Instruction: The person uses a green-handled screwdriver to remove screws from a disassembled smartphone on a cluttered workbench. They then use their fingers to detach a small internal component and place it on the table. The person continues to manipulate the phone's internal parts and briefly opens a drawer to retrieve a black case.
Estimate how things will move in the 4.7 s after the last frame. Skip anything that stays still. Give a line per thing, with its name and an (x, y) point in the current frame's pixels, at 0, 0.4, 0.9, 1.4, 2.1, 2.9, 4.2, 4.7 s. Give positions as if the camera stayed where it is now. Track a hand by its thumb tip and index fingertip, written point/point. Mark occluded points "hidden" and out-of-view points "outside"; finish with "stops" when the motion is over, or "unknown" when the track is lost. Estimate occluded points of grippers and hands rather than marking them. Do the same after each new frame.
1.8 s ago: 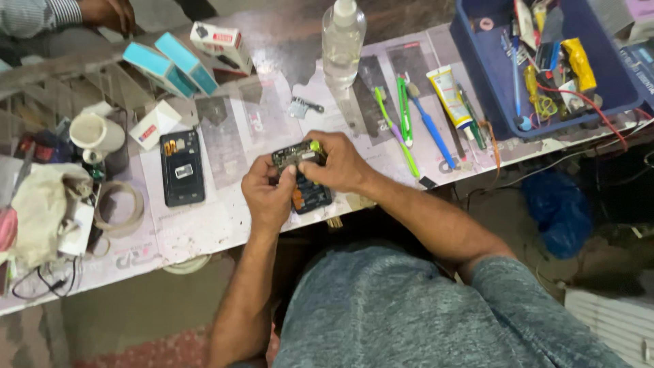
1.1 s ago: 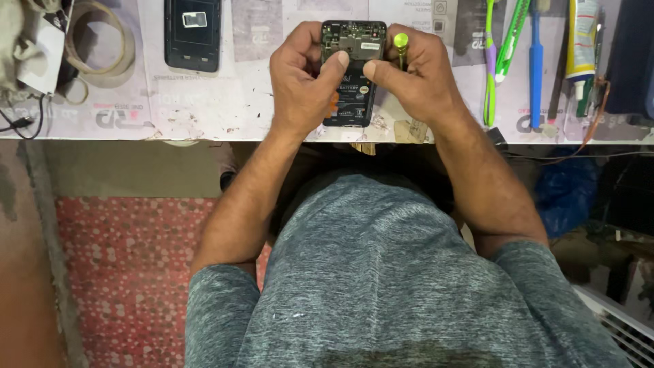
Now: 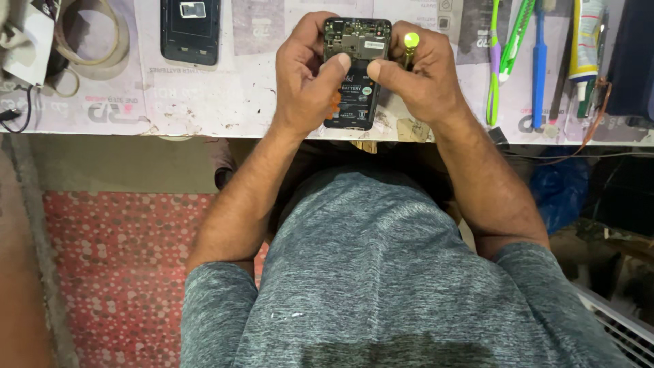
opened smartphone with exposed battery: (354, 73) (356, 72) (349, 78) (340, 65) (327, 50) (327, 55) (324, 64) (326, 63)
green-handled screwdriver: (410, 51) (408, 47) (389, 55) (394, 41) (384, 30) (394, 77) (375, 60) (399, 40)
left hand: (345, 57)/(347, 30) (352, 59)/(351, 29) (344, 57)/(336, 34) (334, 56)/(330, 23) (310, 47)/(308, 21) (306, 54)/(302, 33) (310, 63)/(306, 44) (310, 77)/(300, 53)
right hand: (373, 69)/(377, 63) (372, 64)/(375, 62) (361, 67)/(365, 56) (357, 50)/(363, 47) (357, 23)/outside (363, 76)/(360, 43) (346, 50)/(356, 43) (368, 36)/(362, 29)

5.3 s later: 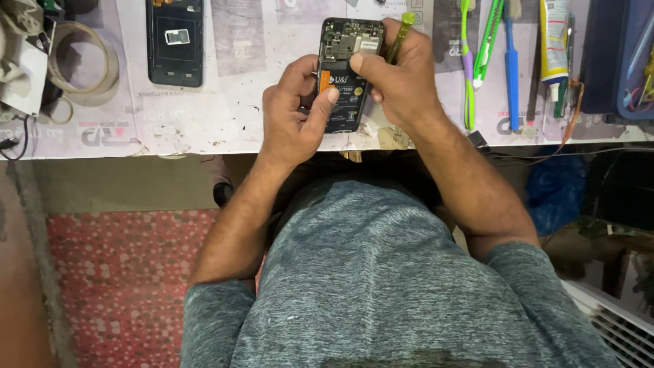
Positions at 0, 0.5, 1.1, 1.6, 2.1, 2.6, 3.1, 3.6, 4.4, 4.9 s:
opened smartphone with exposed battery: (345, 75) (344, 77) (338, 80) (335, 61) (305, 64) (288, 59) (281, 48) (287, 50) (289, 64) (289, 59)
green-handled screwdriver: (400, 39) (396, 39) (381, 44) (384, 41) (385, 47) (390, 72) (426, 53) outside (349, 61) (360, 62)
left hand: (334, 88)/(326, 58) (338, 82)/(333, 66) (335, 57)/(330, 40) (329, 69)/(327, 42) (299, 73)/(296, 59) (281, 65)/(277, 50) (270, 54)/(268, 40) (287, 63)/(276, 42) (283, 68)/(279, 54) (284, 67)/(277, 48)
right hand: (357, 60)/(358, 51) (355, 58)/(359, 56) (347, 60)/(351, 57) (344, 58)/(344, 53) (357, 39)/(350, 48) (368, 59)/(357, 43) (430, 44)/(399, 39) outside (349, 65)/(347, 44) (350, 65)/(353, 51)

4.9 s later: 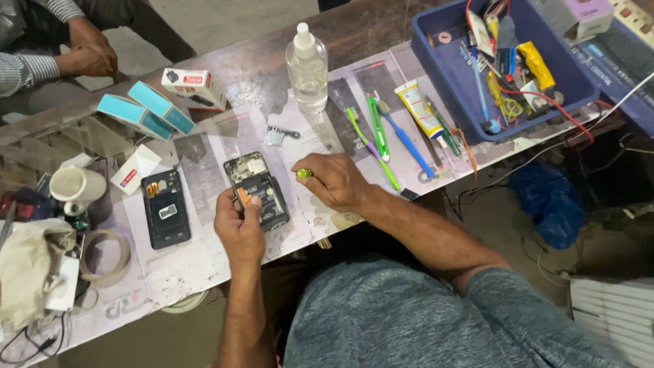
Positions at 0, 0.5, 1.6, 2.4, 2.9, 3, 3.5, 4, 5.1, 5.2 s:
opened smartphone with exposed battery: (257, 192) (257, 191) (257, 191) (262, 190) (268, 198) (274, 203) (280, 204) (287, 205) stops
green-handled screwdriver: (306, 175) (300, 177) (318, 179) (312, 164) (315, 146) (322, 134) (318, 141) (322, 134) (340, 148) (339, 149)
left hand: (255, 199)/(247, 188) (253, 198)/(245, 187) (254, 198)/(246, 187) (260, 192)/(250, 181) (264, 202)/(245, 183) (268, 208)/(249, 186) (284, 205)/(258, 211) (300, 273)/(289, 270) (263, 300)/(279, 291) (265, 302)/(268, 295)
right hand: (300, 179)/(298, 170) (293, 182)/(294, 174) (298, 181)/(300, 162) (298, 172)/(297, 172) (323, 130)/(304, 148) (335, 117)/(313, 134) (326, 126)/(308, 143) (336, 120)/(307, 127) (340, 124)/(337, 161) (339, 125)/(336, 161)

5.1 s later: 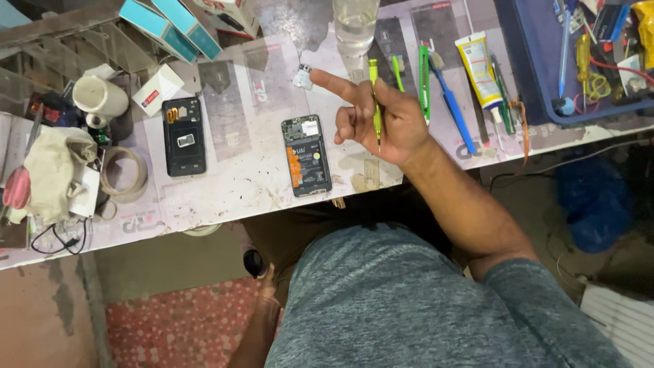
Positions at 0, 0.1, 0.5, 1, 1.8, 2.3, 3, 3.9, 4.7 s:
opened smartphone with exposed battery: (307, 155) (307, 155) (307, 155) (307, 155) (307, 155) (307, 155) (307, 155) (309, 147) (318, 140)
green-handled screwdriver: (376, 102) (374, 103) (386, 92) (384, 89) (366, 88) (373, 90) (365, 102) (333, 110) (355, 93)
left hand: (272, 241)/(288, 235) (273, 243)/(278, 237) (274, 242)/(282, 236) (262, 230)/(268, 223) (259, 212)/(276, 210) (261, 222)/(264, 216) (287, 257)/(284, 251) (316, 189)/(285, 153) (313, 152)/(281, 114)
right hand: (382, 74)/(369, 117) (380, 75)/(368, 116) (399, 69)/(377, 103) (402, 64)/(374, 92) (375, 61)/(352, 96) (390, 57)/(364, 90) (354, 101)/(346, 83) (323, 120)/(328, 104) (325, 121)/(329, 89)

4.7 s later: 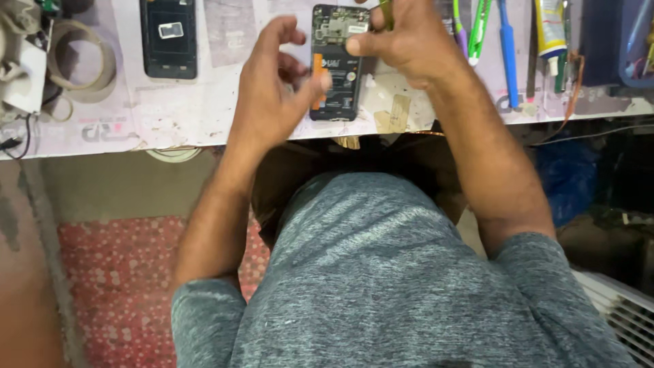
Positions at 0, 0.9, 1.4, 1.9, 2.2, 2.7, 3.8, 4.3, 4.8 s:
opened smartphone with exposed battery: (337, 63) (333, 61) (321, 72) (320, 69) (315, 64) (306, 73) (314, 64) (320, 66) (313, 68)
green-handled screwdriver: (387, 12) (371, 7) (356, 21) (358, 19) outside (370, 19) (434, 30) (442, 36) (452, 43)
left hand: (328, 79)/(296, 21) (326, 38)/(323, 31) (309, 50)/(306, 39) (319, 81)/(314, 38) (316, 73)/(304, 21) (306, 72)/(295, 19) (308, 67)/(304, 14) (316, 67)/(307, 10) (310, 68)/(297, 12)
right hand: (345, 43)/(356, 1) (333, 45)/(337, 16) (322, 60)/(320, 37) (321, 55)/(321, 30) outside (351, 36)/(361, 46) (415, 47)/(431, 11) (356, 4)/outside outside

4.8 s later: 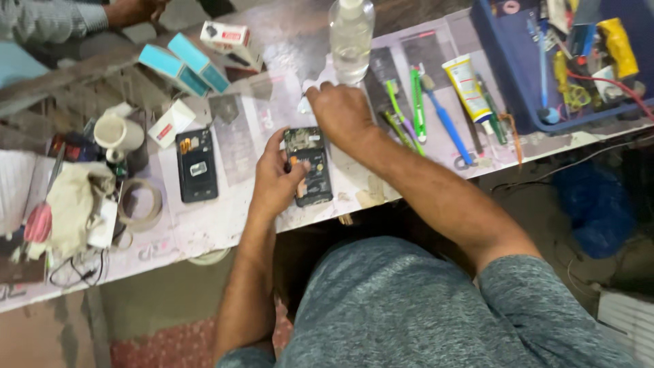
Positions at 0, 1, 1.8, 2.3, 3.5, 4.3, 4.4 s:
small silver and black metal bracket: (306, 103) (330, 121) (337, 127) stops
left hand: (307, 165)/(290, 128) (303, 165)/(287, 128) (299, 160)/(279, 119) (300, 164)/(282, 126) (302, 164)/(286, 125) stops
right hand: (318, 102)/(314, 97) (344, 128)/(342, 116) (267, 221)/(227, 138) (290, 191)/(304, 132) (299, 140)/(305, 131) (332, 112)/(322, 77) (340, 122)/(333, 94)

